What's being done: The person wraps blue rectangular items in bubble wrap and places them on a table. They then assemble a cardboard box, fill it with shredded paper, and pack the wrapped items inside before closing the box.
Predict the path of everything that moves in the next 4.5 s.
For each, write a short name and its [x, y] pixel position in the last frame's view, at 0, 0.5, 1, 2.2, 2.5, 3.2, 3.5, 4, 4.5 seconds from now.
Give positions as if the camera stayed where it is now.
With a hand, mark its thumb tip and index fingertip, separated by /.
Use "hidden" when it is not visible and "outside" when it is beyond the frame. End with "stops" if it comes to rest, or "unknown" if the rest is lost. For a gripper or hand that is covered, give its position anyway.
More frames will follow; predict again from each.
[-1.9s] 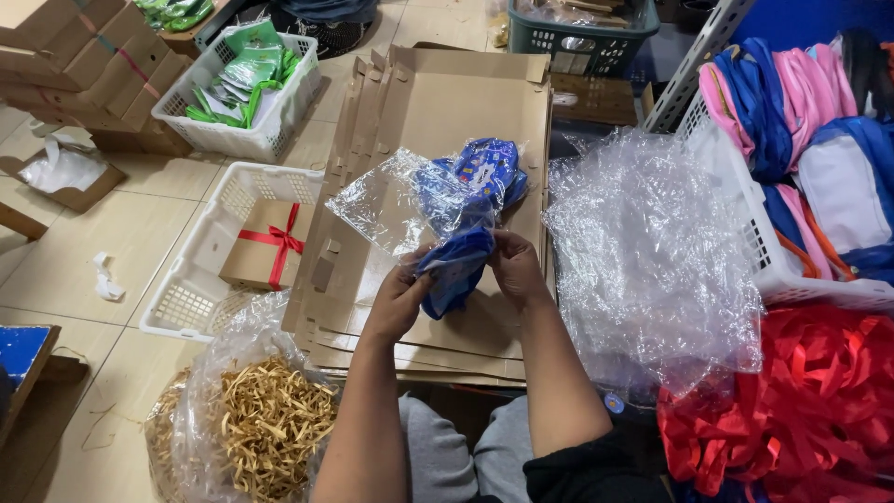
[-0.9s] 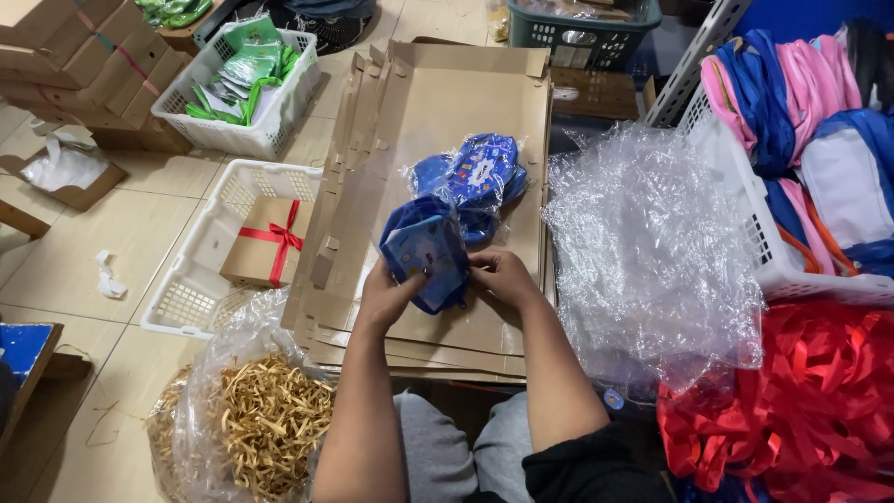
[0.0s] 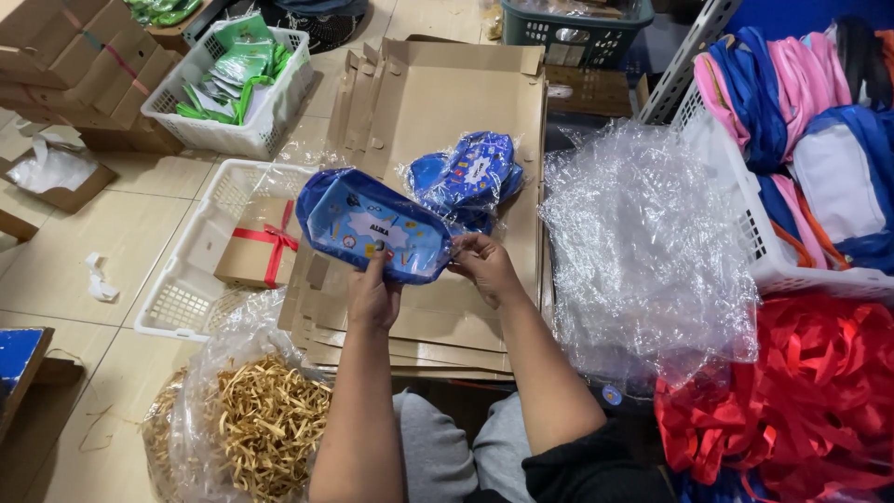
light blue printed pencil case: [374, 228] [369, 231] [355, 232] [373, 238] [386, 239] [387, 242] [388, 242] [382, 236] [429, 249]
clear plastic bag: [346, 212] [341, 217] [334, 225] [373, 243] [383, 239] [384, 241] [385, 241] [380, 236] [426, 246]
left hand: [379, 241]/[381, 243] [370, 243]/[375, 245] [356, 247]/[358, 242] [377, 261]/[366, 260] [372, 249]/[329, 248] [393, 275]/[378, 272] [390, 281]/[362, 269] [379, 269]/[355, 258] [394, 250]/[370, 229]
right hand: [450, 252]/[455, 244] [454, 250]/[452, 248] [449, 250]/[445, 247] [421, 327]/[411, 241] [431, 259]/[426, 254] [425, 271]/[431, 269] [420, 270]/[443, 265] [457, 255]/[459, 243] [478, 245]/[490, 226]

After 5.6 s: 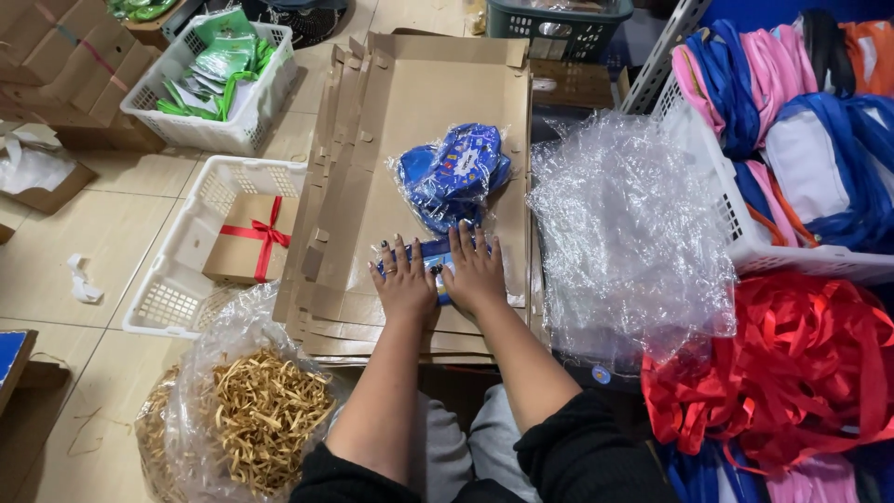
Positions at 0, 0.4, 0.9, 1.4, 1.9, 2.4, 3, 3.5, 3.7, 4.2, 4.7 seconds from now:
light blue printed pencil case: [437, 265] [437, 265] [424, 263] [452, 177] [455, 182] [460, 183] [464, 177] [457, 252] [457, 252] [469, 214] [435, 172]
clear plastic bag: [437, 265] [437, 265] [424, 263] [452, 177] [455, 182] [460, 183] [464, 177] [457, 252] [457, 252] [469, 213] [435, 171]
stack of wrapped dark blue pencil cases: [453, 175] [453, 175] [453, 175] [453, 175] [453, 175] [453, 175] [453, 175] [424, 177] [427, 182] [414, 184] [426, 194]
left hand: [428, 272]/[414, 242] [429, 272]/[414, 243] [370, 238]/[355, 213] [369, 228]/[366, 210] [394, 230]/[397, 217] [407, 235]/[412, 224] [415, 237]/[407, 220] [409, 218]/[388, 213] [406, 228]/[399, 233] [392, 224]/[378, 216] [401, 224]/[405, 230]
right hand: [445, 269]/[452, 232] [444, 267]/[452, 232] [473, 253]/[477, 224] [472, 165]/[479, 138] [435, 186]/[434, 163] [435, 189]/[435, 163] [444, 182]/[502, 140] [439, 211]/[464, 188] [445, 226]/[465, 198] [474, 198]/[484, 190] [438, 187]/[478, 194]

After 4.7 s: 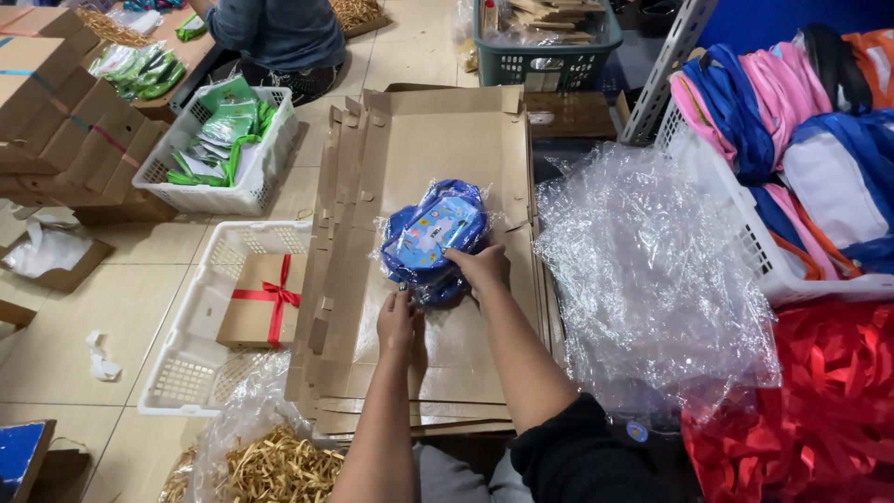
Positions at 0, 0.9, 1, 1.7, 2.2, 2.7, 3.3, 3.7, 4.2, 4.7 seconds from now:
light blue printed pencil case: [437, 232] [681, 240] [688, 258] stops
clear plastic bag: [437, 232] [684, 244] [692, 261] hidden hidden hidden hidden hidden hidden hidden
stack of wrapped dark blue pencil cases: [430, 251] [657, 232] [669, 261] stops
brown foldable cardboard box: [426, 228] [426, 228] [426, 228] [439, 235] [442, 237] [439, 238] [442, 232] [442, 231] [447, 232] [442, 240]
left hand: [407, 289]/[412, 293] [485, 388]/[484, 365] [491, 395]/[487, 368] [516, 409]/[518, 393] [510, 405]/[509, 406] [497, 383]/[501, 377] [503, 383]/[503, 363] [497, 385]/[506, 363] [352, 383]/[342, 363] [354, 370]/[345, 358]
right hand: [442, 250]/[484, 251] [690, 275]/[708, 256] [697, 296]/[740, 283] [537, 361]/[545, 348] [542, 358]/[541, 350] [515, 373]/[524, 352] [511, 369]/[519, 360] [497, 366]/[506, 365] [549, 356]/[550, 341] [382, 393]/[376, 370]

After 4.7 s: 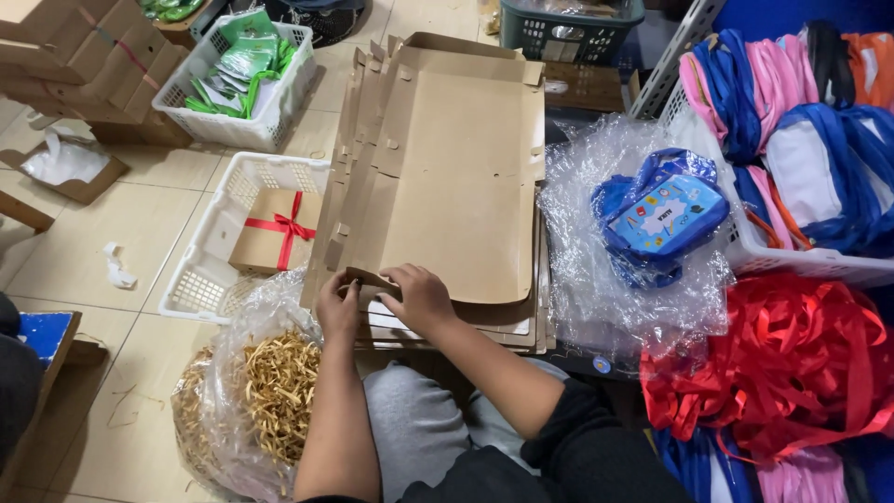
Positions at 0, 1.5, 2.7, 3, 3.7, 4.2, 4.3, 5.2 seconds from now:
brown foldable cardboard box: [450, 177] [456, 172] [458, 172] [460, 171] [432, 182] [445, 195] [442, 204] [497, 221]
left hand: [359, 282]/[352, 271] [376, 266]/[370, 260] [397, 279]/[388, 274] [383, 276]/[389, 263] [339, 293]/[346, 290] [418, 318]/[424, 318] [447, 329]/[452, 326] [423, 278]/[427, 281]
right hand: [385, 296]/[381, 276] [388, 275]/[389, 265] [398, 274]/[394, 268] [401, 287]/[397, 270] [493, 273]/[501, 254] [486, 294]/[496, 313] [493, 293]/[502, 276] [653, 234]/[620, 227]

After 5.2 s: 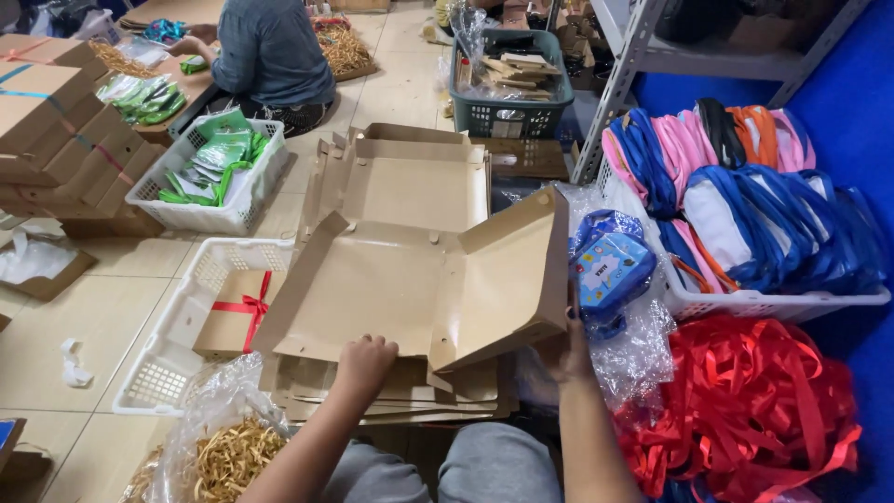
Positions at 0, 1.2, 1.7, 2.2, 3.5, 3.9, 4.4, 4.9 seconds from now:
brown foldable cardboard box: [444, 293] [384, 254] [387, 247] [386, 248] [395, 250] [395, 250] [395, 247] [406, 250]
left hand: [380, 353]/[384, 356] [472, 408]/[450, 349] [452, 364]/[451, 365] [446, 366]/[438, 358] [454, 365]/[452, 356] [455, 361]/[456, 354] [456, 368]/[456, 351] [334, 382]/[344, 365]
right hand: [578, 297]/[550, 292] [461, 352]/[454, 332] [466, 336]/[473, 321] [456, 351]/[464, 336] [461, 356]/[478, 332] [460, 355]/[476, 333] [456, 352]/[469, 335] [482, 355]/[485, 338]

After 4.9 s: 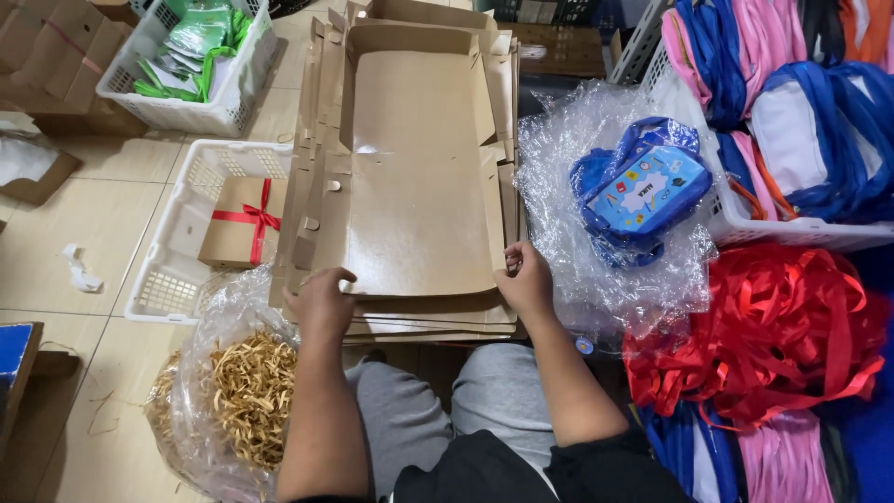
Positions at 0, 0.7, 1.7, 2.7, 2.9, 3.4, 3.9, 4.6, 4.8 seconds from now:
brown foldable cardboard box: [420, 156] [414, 153] [421, 153] [422, 154] [423, 154] [417, 161] [414, 180] [424, 175] [425, 179]
left hand: [345, 299]/[355, 282] [339, 279]/[323, 269] [342, 269]/[348, 272] [364, 276]/[366, 282] [366, 277]/[365, 286] [360, 295]/[359, 303] [358, 308]/[354, 318] [380, 311]/[371, 312] [370, 313]/[362, 314]
right hand: [502, 275]/[506, 257] [353, 301]/[345, 294] [377, 293]/[363, 272] [372, 276]/[373, 268] [376, 277]/[375, 269] [374, 290]/[374, 282] [369, 308]/[364, 298] [386, 300]/[382, 291] [385, 306]/[378, 294]

